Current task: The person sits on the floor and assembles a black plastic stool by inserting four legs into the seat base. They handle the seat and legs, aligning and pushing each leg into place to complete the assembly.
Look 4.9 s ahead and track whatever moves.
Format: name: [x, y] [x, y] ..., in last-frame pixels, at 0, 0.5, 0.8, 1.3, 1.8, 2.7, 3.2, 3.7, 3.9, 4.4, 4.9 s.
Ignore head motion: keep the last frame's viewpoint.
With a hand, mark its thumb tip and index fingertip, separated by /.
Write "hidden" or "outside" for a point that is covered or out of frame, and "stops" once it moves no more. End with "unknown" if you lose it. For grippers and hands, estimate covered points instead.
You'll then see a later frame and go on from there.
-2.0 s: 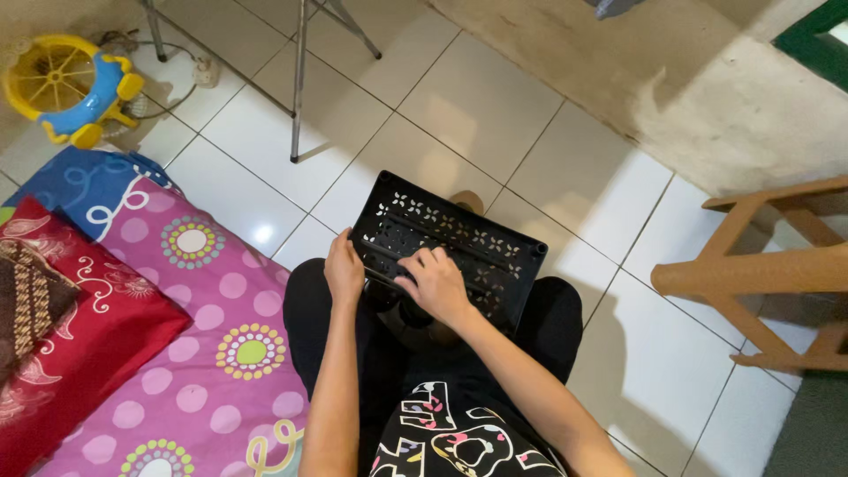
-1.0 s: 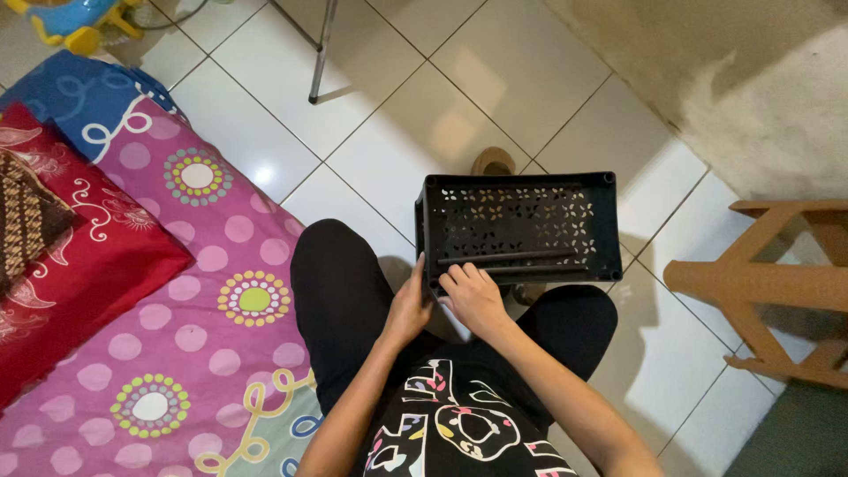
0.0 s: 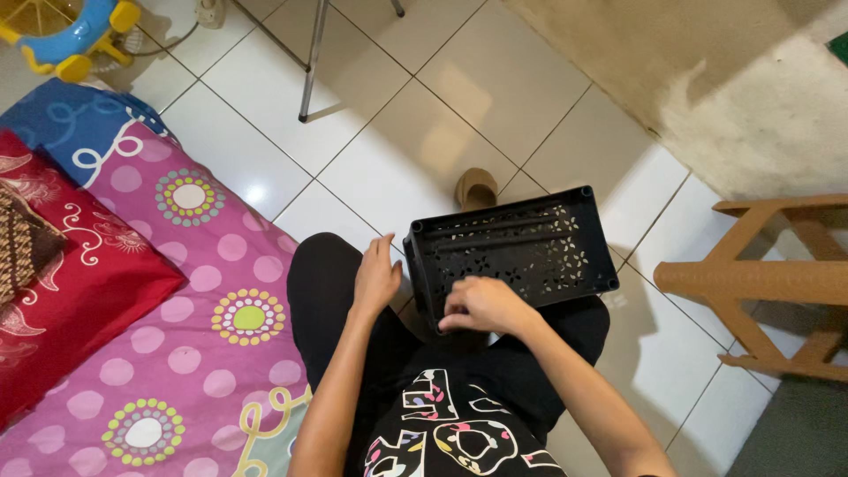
black perforated plastic tray: [513, 257] [513, 262] [514, 260] [514, 267] [517, 261] [510, 260] [499, 247] [481, 219] [474, 220] [445, 199] [428, 192]
black plastic leg tube: [493, 231] [510, 223] [514, 220] [513, 226] [513, 222] [508, 227] [487, 240] [478, 215] [473, 215] [440, 208] [422, 203]
black plastic leg tube: [498, 241] [515, 232] [518, 229] [517, 236] [517, 231] [513, 239] [499, 262] [479, 237] [474, 235] [440, 231] [423, 230]
left hand: [395, 267]/[392, 238] [410, 243]/[414, 224] [412, 238]/[415, 218] [412, 245]/[414, 228] [410, 244]/[411, 241] [406, 235]/[404, 224] [408, 239]/[398, 216] [415, 195]/[401, 157] [513, 273]/[511, 250] [486, 269]/[497, 266] [524, 283]/[515, 257]
right hand: [445, 326]/[452, 312] [430, 226]/[416, 222] [433, 223]/[417, 219] [410, 239]/[418, 228] [415, 237]/[420, 230] [394, 231]/[398, 210] [481, 292]/[485, 269] [464, 255]/[470, 231] [562, 261]/[574, 243] [516, 286]/[516, 267] [476, 273]/[481, 265]

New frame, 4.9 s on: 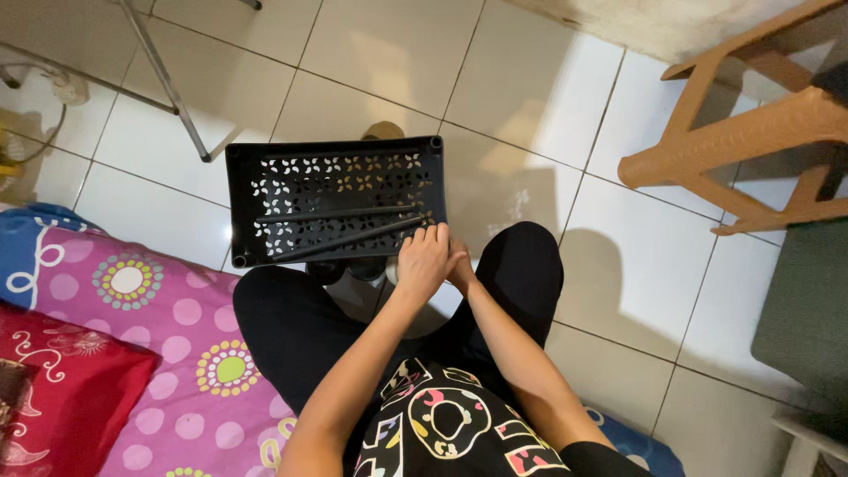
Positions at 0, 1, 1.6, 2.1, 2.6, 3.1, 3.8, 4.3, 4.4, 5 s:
black perforated plastic tray: [337, 200] [333, 199] [333, 203] [328, 207] [326, 201] [319, 206] [327, 204] [335, 216] [335, 227] [332, 236]
black plastic leg tube: [335, 213] [330, 197] [331, 201] [326, 215] [324, 208] [320, 202] [328, 173] [337, 178] [336, 187] [333, 197]
black plastic leg tube: [348, 240] [343, 236] [343, 239] [338, 245] [337, 240] [333, 246] [338, 197] [342, 186] [342, 194] [333, 208]
left hand: [462, 256]/[441, 235] [432, 265]/[419, 264] [429, 247]/[443, 244] [427, 253]/[440, 250] [439, 260]/[444, 232] [423, 263]/[433, 242] [448, 260]/[449, 244] [451, 163]/[440, 146] [445, 165]/[433, 156] [444, 184]/[432, 182]
right hand: [427, 254]/[430, 244] [424, 250]/[428, 233] [422, 253]/[421, 248] [432, 245]/[424, 246] [415, 254]/[419, 248] [423, 246]/[420, 246] [431, 264]/[425, 252] [427, 195]/[427, 184] [423, 192]/[424, 182] [418, 192]/[417, 186]

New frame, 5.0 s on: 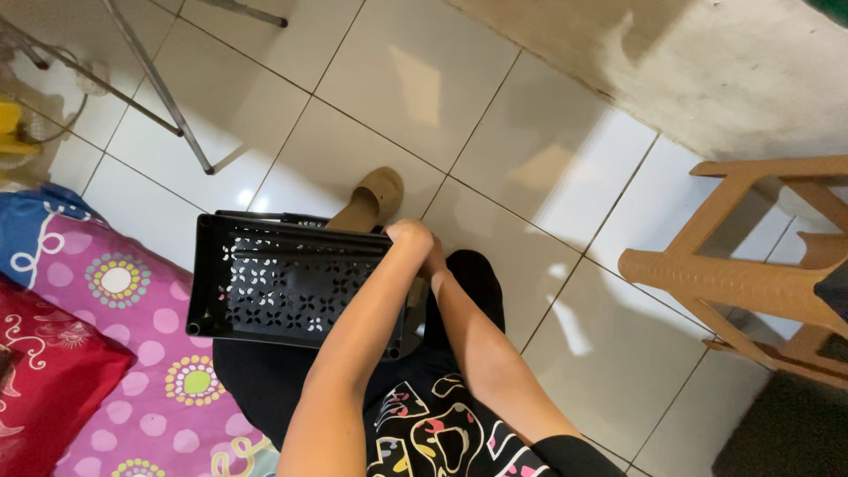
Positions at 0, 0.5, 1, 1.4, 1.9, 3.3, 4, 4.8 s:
black perforated plastic tray: [299, 284] [302, 292] [298, 296] [297, 297] [287, 296] [281, 329] [151, 365] [180, 399]
black plastic leg tube: [307, 244] [306, 252] [298, 256] [291, 256] [281, 252] [271, 278] [154, 326] [164, 387]
black plastic leg tube: [305, 254] [305, 262] [300, 264] [294, 265] [285, 264] [285, 276] [172, 307] [199, 379]
left hand: [425, 246]/[415, 238] [420, 244]/[413, 239] [409, 251]/[394, 235] [417, 245]/[392, 236] [408, 249]/[392, 240] [409, 273]/[406, 259] [182, 405]/[122, 425] [243, 395]/[241, 389]
right hand: [398, 247]/[401, 238] [401, 244]/[405, 237] [399, 240]/[393, 227] [404, 257]/[403, 241] [407, 259]/[397, 241] [416, 282]/[414, 267] [276, 323]/[257, 297] [212, 354]/[205, 332]

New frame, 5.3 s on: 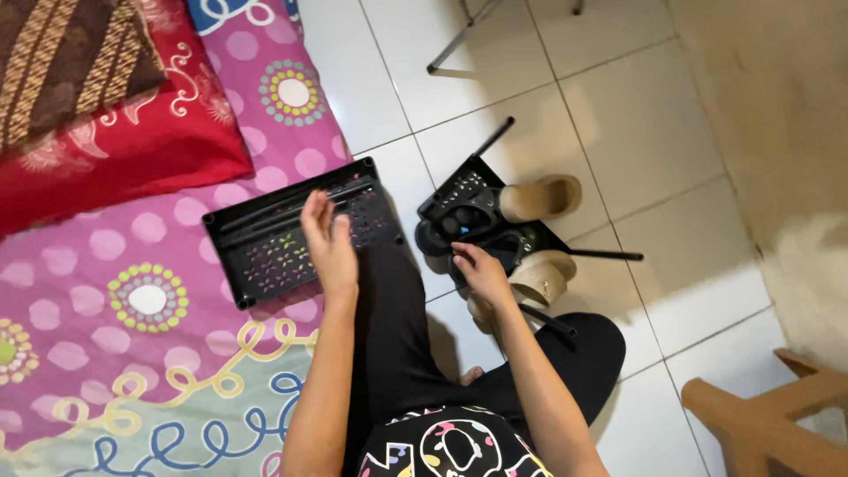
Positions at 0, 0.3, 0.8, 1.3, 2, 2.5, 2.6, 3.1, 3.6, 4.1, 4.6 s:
black strapped sandal with blue spot: [457, 225] [462, 216] [480, 221] [482, 223] [489, 225] [500, 240] [501, 243] [514, 289] [564, 324] [586, 318] [583, 311]
black strapped sandal: [498, 254] [498, 254] [498, 254] [498, 254] [514, 251] [501, 300] [510, 314] [558, 411] [584, 351] [611, 354] [610, 337]
beige slide sandal: [530, 284] [530, 284] [561, 264] [568, 258] [586, 257] [574, 271] [579, 281] [593, 362] [637, 382] [629, 376] [629, 376]
left hand: [341, 222]/[318, 199] [477, 258]/[478, 220] [476, 258]/[485, 233] [493, 245]/[494, 233] [492, 236]/[492, 227] [474, 277]/[473, 260] [474, 281]/[475, 260] [487, 307]/[487, 297] [538, 339]/[539, 329] [569, 337]/[570, 328] [543, 322]/[560, 301]
right hand: [456, 258]/[455, 242] [486, 305]/[492, 286] [534, 277]/[545, 259] [537, 258]/[552, 255] [554, 267]/[566, 270] [551, 310]/[565, 306] [560, 324]/[572, 319] [584, 399]/[589, 392] [585, 383]/[601, 380] [571, 367]/[583, 359] [557, 341]/[558, 329]

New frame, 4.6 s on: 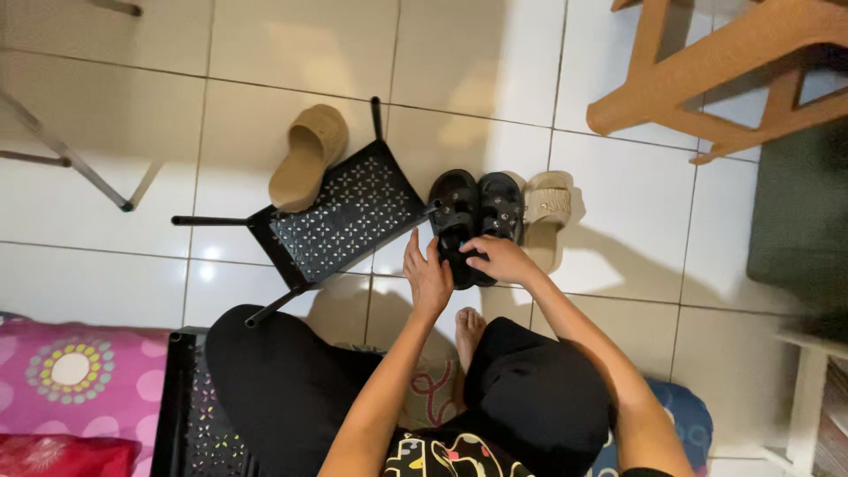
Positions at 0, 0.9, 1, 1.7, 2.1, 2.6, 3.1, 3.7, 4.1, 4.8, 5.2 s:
black perforated tray with legs: [339, 215] [349, 242] [352, 243] [341, 232] [330, 224] [330, 223] [337, 226] [340, 222] [343, 223] [261, 209] [255, 193]
black strapped sandal with blue spot: [454, 225] [434, 234] stops
beige slide sandal: [307, 158] [307, 158] [314, 179] [309, 198] [479, 138] [503, 193] [520, 184] stops
black plastic leg tube: [431, 209] [431, 209] [431, 209] [431, 209] [431, 209] [431, 209] [430, 228] [441, 229] [442, 238] [381, 262] [391, 266]
left hand: [444, 265]/[433, 240] [361, 289]/[354, 279] [362, 288]/[355, 278] [372, 277]/[368, 269] [382, 273]/[374, 254] [380, 270]/[371, 254] [368, 267]/[366, 249] [376, 257]/[370, 254] [376, 259]/[367, 256] [329, 256]/[315, 262] [310, 267]/[287, 276]
right hand: [469, 263]/[463, 251] [326, 256]/[317, 224] [299, 245]/[301, 210] [353, 247]/[342, 235] [515, 212]/[513, 205] [523, 232]/[523, 230] [416, 254]/[415, 238] [436, 246]/[439, 239] [431, 243]/[437, 237] [370, 269]/[376, 265] [355, 313]/[365, 293]

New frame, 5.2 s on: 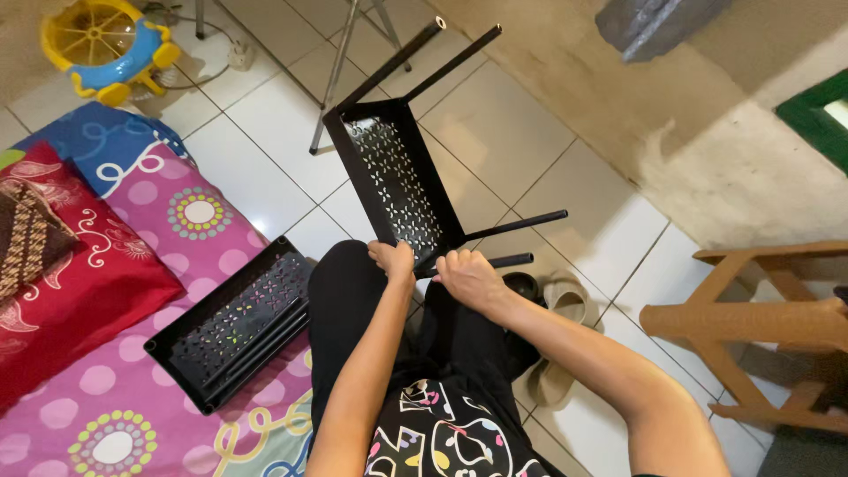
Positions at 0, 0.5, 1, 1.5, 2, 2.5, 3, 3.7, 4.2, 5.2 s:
black plastic leg tube: [484, 264] [484, 266] [473, 280] [472, 273] [474, 274] [467, 276] [472, 273] [471, 271] [469, 270] [408, 208]
left hand: [401, 246]/[377, 243] [406, 239]/[380, 232] [400, 238]/[381, 228] [400, 235]/[380, 224] [400, 235]/[382, 223] [401, 236]/[382, 223] [403, 235]/[384, 222] [400, 238]/[382, 225] [402, 238]/[383, 224] [390, 253]/[381, 241]
right hand: [435, 281]/[453, 271] [439, 271]/[458, 263] [431, 276]/[449, 279] [428, 267]/[441, 264] [431, 272]/[446, 269] [429, 270]/[440, 268] [433, 273]/[443, 265] [431, 267]/[443, 266] [435, 270]/[447, 267] [443, 235]/[441, 217]

